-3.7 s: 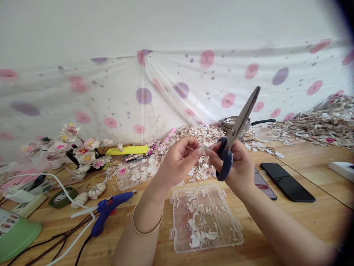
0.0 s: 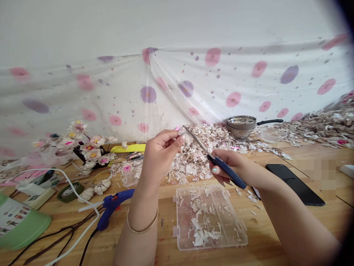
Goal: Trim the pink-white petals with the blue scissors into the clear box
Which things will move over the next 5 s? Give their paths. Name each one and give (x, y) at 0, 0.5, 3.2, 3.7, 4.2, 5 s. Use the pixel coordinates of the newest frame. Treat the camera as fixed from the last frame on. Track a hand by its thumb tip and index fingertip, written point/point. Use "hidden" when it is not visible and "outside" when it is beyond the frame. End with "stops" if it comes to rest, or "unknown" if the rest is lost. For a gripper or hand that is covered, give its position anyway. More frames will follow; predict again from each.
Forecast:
blue-handled scissors: (211, 156) (232, 133) (251, 121) (254, 120) (248, 123) (241, 126)
pink-white petal: (183, 133) (199, 156) hidden hidden hidden hidden
left hand: (185, 137)/(184, 137) (195, 157)/(198, 157) (194, 170)/(192, 172) unknown
right hand: (207, 170)/(216, 171) (221, 139)/(222, 152) (238, 126)/(240, 144) (244, 124)/(243, 137) (231, 130)/(237, 146) (227, 131)/(234, 151)

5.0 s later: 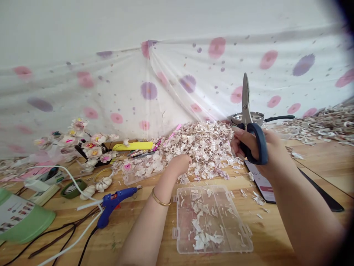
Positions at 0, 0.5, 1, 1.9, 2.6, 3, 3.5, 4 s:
blue-handled scissors: (247, 122) (227, 132) (221, 135) (231, 129) (230, 127) (231, 128) (232, 126) (238, 123)
pink-white petal: hidden hidden (192, 149) (211, 136) (205, 139) (205, 138) (206, 137) (214, 134)
right hand: (231, 128)/(239, 150) (214, 138)/(222, 155) (208, 141)/(216, 153) (209, 141)/(220, 141) (208, 145)/(218, 139) (208, 144)/(220, 139) (210, 145)/(221, 138) (215, 140)/(225, 136)

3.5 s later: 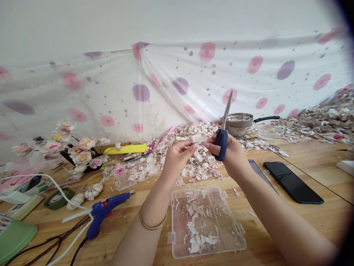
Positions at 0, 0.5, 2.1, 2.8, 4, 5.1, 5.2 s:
blue-handled scissors: (223, 128) (229, 125) (217, 131) (206, 139) (196, 155) stops
clear plastic compartment box: (205, 220) (205, 221) (198, 198) stops
pink-white petal: (199, 139) (206, 136) (199, 143) (191, 151) (174, 130) (173, 134) (173, 134)
left hand: (197, 144)/(196, 142) (182, 192)/(185, 192) (187, 170)/(191, 171) (192, 154)/(193, 149) (173, 137)/(169, 124) stops
right hand: (203, 147)/(214, 140) (207, 142)/(217, 138) (199, 149)/(210, 143) (193, 157)/(202, 151) (199, 174)/(194, 171) (191, 168)/(198, 169) (190, 168)/(198, 169)

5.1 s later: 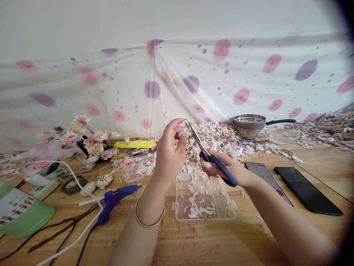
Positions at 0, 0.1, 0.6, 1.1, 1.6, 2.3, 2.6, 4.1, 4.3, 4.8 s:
blue-handled scissors: (206, 152) (206, 152) (206, 151) (209, 148) (212, 147) (207, 153) (208, 151) (217, 147) stops
pink-white petal: (186, 131) (186, 131) (186, 131) (178, 132) (190, 139) (189, 136) (187, 135) hidden hidden hidden
left hand: (187, 134)/(184, 120) (187, 134)/(184, 120) (188, 134)/(184, 120) (180, 136)/(178, 122) (188, 141)/(190, 126) (187, 138)/(189, 121) (182, 138)/(184, 123) (184, 188)/(192, 190) (185, 188)/(191, 188) (183, 189)/(186, 188)
right hand: (202, 165)/(207, 167) (202, 165)/(207, 166) (201, 165)/(209, 165) (203, 159)/(210, 162) (212, 162)/(208, 160) (214, 173)/(207, 169) (213, 168)/(206, 164) (218, 163)/(214, 159) (218, 163)/(215, 159) (215, 166)/(212, 159)

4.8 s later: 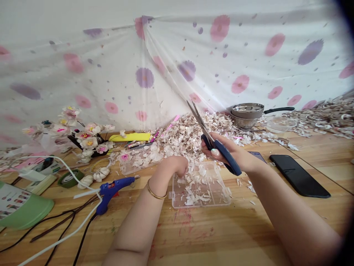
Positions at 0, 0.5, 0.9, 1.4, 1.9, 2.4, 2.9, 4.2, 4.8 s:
blue-handled scissors: (209, 137) (208, 138) (209, 139) (210, 140) (206, 144) (209, 140) (224, 126) (214, 137) (204, 146)
pink-white petal: hidden hidden hidden hidden hidden (187, 161) (198, 156) (186, 120) (186, 118)
left hand: (179, 179)/(183, 178) (179, 184)/(181, 179) (178, 179)/(180, 179) (178, 180)/(183, 178) (180, 179)/(182, 175) (181, 166)/(182, 168) (194, 155)/(196, 158) (183, 125)/(186, 125) (181, 123)/(185, 123)
right hand: (208, 155)/(207, 149) (207, 156)/(208, 149) (207, 157)/(209, 151) (207, 157)/(210, 152) (205, 163)/(209, 154) (205, 157)/(210, 151) (205, 147)/(210, 141) (207, 159)/(203, 154) (203, 176)/(199, 162)

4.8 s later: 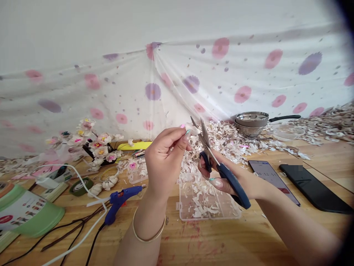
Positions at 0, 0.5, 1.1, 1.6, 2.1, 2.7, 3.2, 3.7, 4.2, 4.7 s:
blue-handled scissors: (212, 157) (212, 156) (218, 152) (262, 127) (269, 126) (262, 126) (251, 129) (239, 133) stops
pink-white petal: (194, 132) (194, 133) (190, 132) (221, 151) (222, 149) (216, 149) (220, 151) (223, 160) (219, 159) (216, 155)
left hand: (190, 135)/(194, 135) (190, 136)/(193, 134) (188, 135)/(192, 132) (212, 151)/(217, 151) (205, 146)/(211, 138) (217, 150)/(216, 150) (223, 160)/(222, 158) (217, 162)/(220, 167) (217, 151)/(219, 163) (215, 153)/(212, 161)
right hand: (212, 186)/(207, 172) (207, 181)/(206, 169) (205, 163)/(209, 160) (233, 148)/(233, 147) (225, 151)/(236, 145) (223, 145)/(234, 141) (222, 147)/(226, 145) (226, 153)/(224, 149) (221, 156)/(223, 149) (217, 154)/(222, 148)

